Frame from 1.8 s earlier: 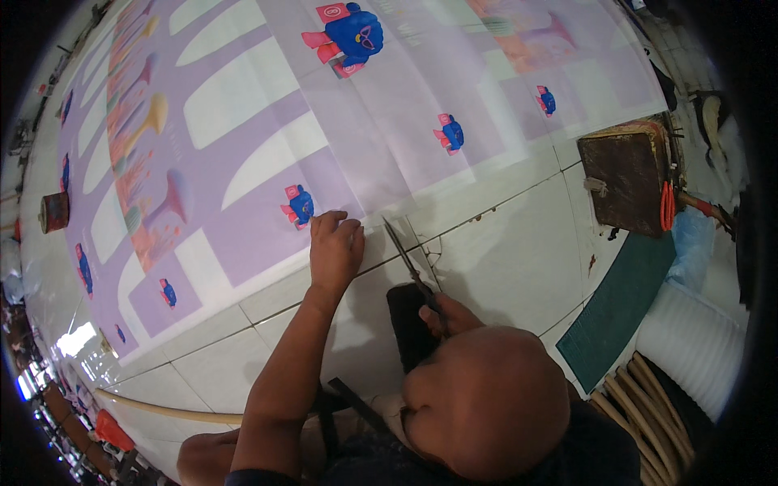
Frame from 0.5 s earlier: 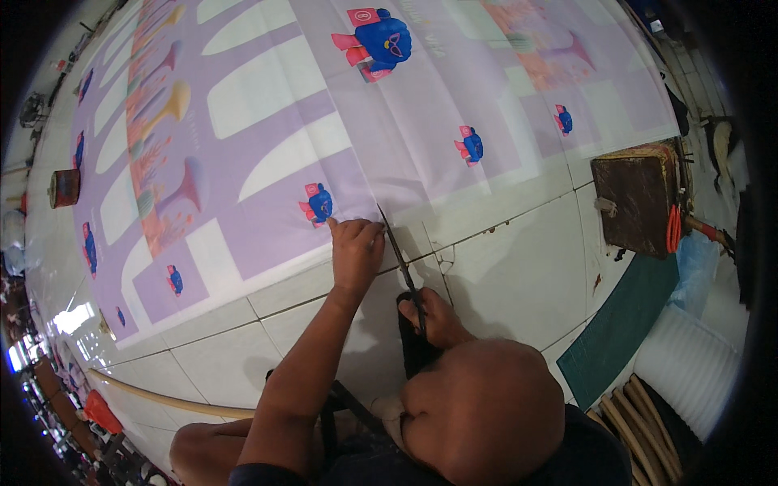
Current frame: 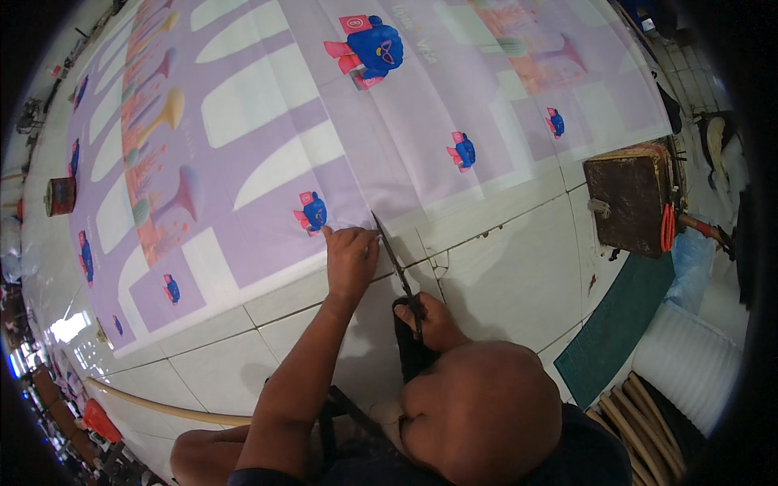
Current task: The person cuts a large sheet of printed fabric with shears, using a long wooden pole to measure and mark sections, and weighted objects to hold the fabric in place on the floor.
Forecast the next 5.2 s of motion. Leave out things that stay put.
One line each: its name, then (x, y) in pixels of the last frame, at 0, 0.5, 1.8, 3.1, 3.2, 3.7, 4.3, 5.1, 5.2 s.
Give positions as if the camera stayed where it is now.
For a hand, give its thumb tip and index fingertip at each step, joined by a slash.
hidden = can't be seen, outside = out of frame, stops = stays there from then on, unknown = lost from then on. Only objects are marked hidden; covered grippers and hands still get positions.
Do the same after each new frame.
large black shears: (399, 270) (389, 254) (374, 221) (370, 192) (370, 191) (359, 180) (356, 170) (335, 130) (338, 129)
left hand: (372, 242)/(375, 236) (372, 244)/(374, 237) (376, 265)/(374, 240) (386, 270)/(375, 238) (390, 270)/(377, 238) (397, 269)/(377, 239) stops
right hand: (398, 309)/(409, 313) (386, 289)/(401, 295) (372, 256)/(390, 265) (368, 219)/(386, 243) (370, 217)/(387, 242) (356, 211)/(374, 229) (353, 202)/(372, 218) (331, 155)/(353, 178) (333, 157)/(355, 178)

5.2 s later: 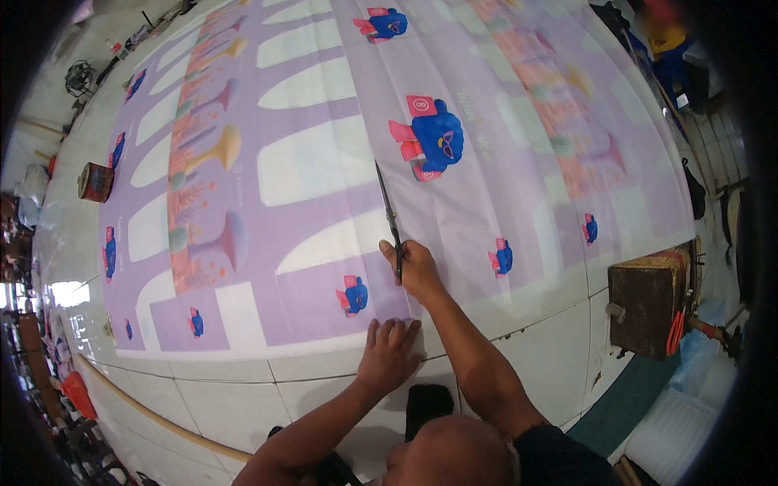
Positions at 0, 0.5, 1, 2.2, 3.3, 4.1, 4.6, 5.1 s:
large black shears: (390, 215) (378, 174) (373, 156) (360, 108) (353, 94) (354, 115) (347, 115) (357, 117)
left hand: (420, 358)/(415, 322) (419, 362)/(415, 326) (418, 364)/(415, 329) (414, 364)/(416, 330) (368, 172)/(341, 144) (378, 177)/(344, 146) (367, 184)/(335, 158) (375, 192)/(346, 164)
right hand: (382, 243)/(398, 265) (367, 194)/(386, 219) (361, 179)/(382, 202) (347, 116)/(365, 138) (340, 107)/(355, 131) (341, 128)/(358, 153) (336, 129)/(354, 146) (347, 135)/(360, 150)

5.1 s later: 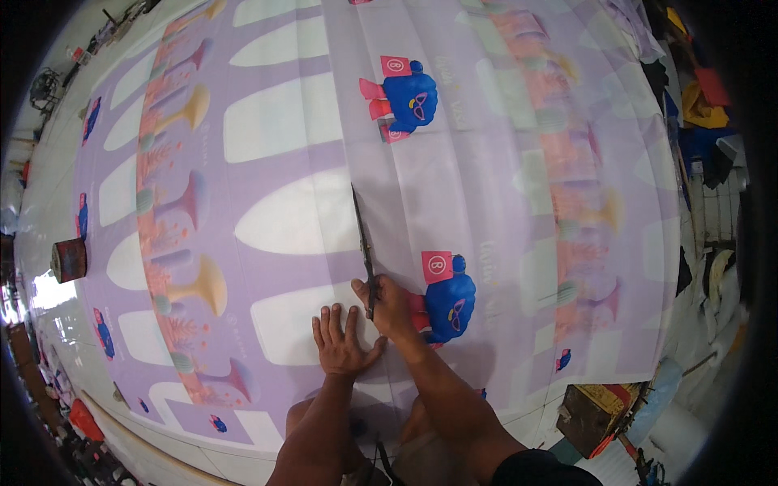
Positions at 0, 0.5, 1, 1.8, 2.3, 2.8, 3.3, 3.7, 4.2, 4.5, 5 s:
large black shears: (365, 249) (368, 230) (368, 226) (358, 174) (349, 124) (345, 99) (344, 92) (345, 94) (343, 92) (341, 82) (340, 84)
left hand: (380, 339)/(352, 309) (386, 338)/(358, 308) (387, 339)/(358, 308) (386, 340)/(359, 310) (391, 343)/(362, 316) (391, 345)/(362, 318) (344, 290)/(320, 268) (317, 115)/(302, 97) (317, 123)/(302, 102) stops
right hand: (353, 283)/(367, 293) (356, 262)/(371, 279) (357, 258)/(370, 278) (346, 197)/(361, 226) (336, 143)/(355, 168) (331, 111)/(349, 138) (330, 108)/(348, 134) (332, 111)/(349, 135) (333, 110)/(346, 137) (334, 99)/(344, 125) (333, 102)/(345, 126)

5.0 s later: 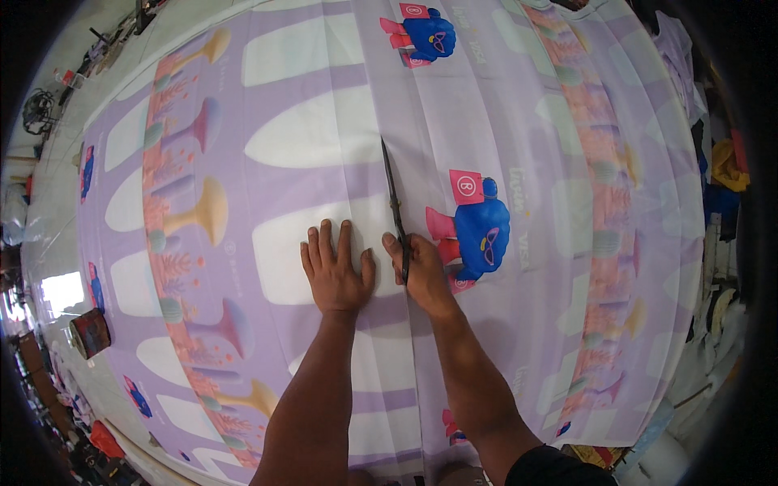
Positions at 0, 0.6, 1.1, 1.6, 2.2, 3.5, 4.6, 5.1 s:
large black shears: (394, 204) (386, 151) (379, 108) (373, 87) (368, 60) (358, 11) (526, 204) (508, 371)
right hand: (386, 236)/(399, 262) (373, 180)/(391, 206) (366, 126)/(384, 155) (357, 101)/(377, 129) (353, 69)/(371, 101) (344, 13)/(358, 34) (502, 238)/(504, 238) (484, 384)/(512, 381)

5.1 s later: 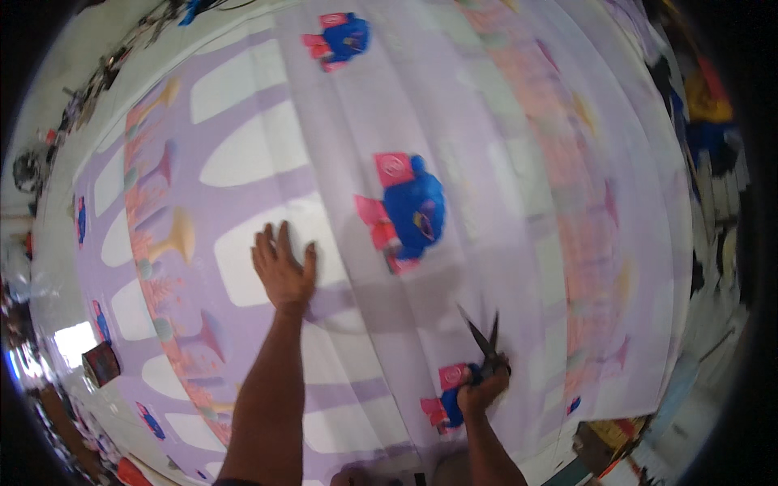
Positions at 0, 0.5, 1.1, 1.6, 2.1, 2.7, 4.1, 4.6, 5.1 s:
large black shears: (489, 350) (443, 332) (540, 425) (524, 440) (526, 471) hidden hidden (522, 476) (522, 476)
lilac printed fabric panel with large blue cartoon characters: (529, 200) (529, 200) (529, 200) (529, 200) (529, 200) (529, 200) (581, 433) (587, 395) (575, 389)
left hand: (309, 247)/(283, 224) (282, 418)/(261, 404) outside outside outside (329, 482)/(322, 470) outside outside outside
right hand: (465, 367)/(496, 360) (443, 359)/(475, 344) (518, 441)/(525, 439) (505, 453)/(508, 450) (534, 458)/(545, 448) (412, 484)/(403, 475) outside/(450, 481) outside/(431, 470) (436, 482)/(443, 466)

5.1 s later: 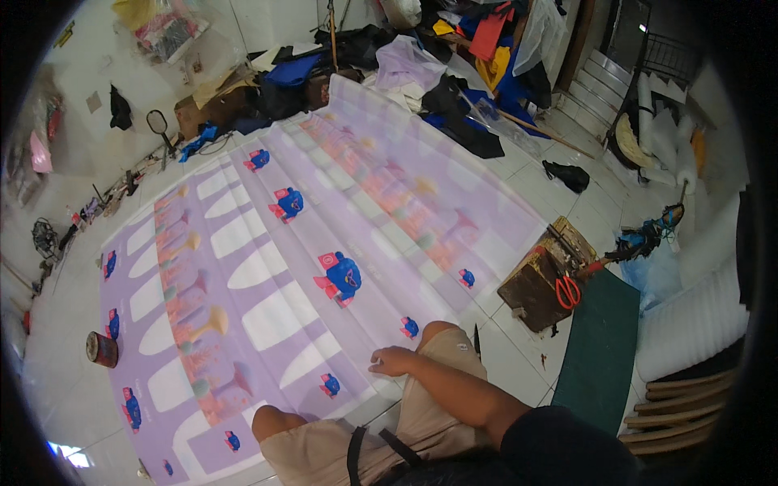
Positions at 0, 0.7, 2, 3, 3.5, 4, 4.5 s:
lilac printed fabric panel with large blue cartoon characters: (371, 204) (364, 193) (349, 185) (380, 187) (381, 169) (345, 110) (359, 142)
left hand: (318, 474)/(301, 471) outside outside outside outside (396, 159)/(372, 183) (259, 352)/(240, 341)
right hand: (369, 371)/(373, 361) (387, 363)/(392, 352) (428, 294)/(430, 288) (412, 288)/(416, 293) (486, 186)/(481, 201) (443, 184)/(425, 191) (361, 188)/(367, 201)

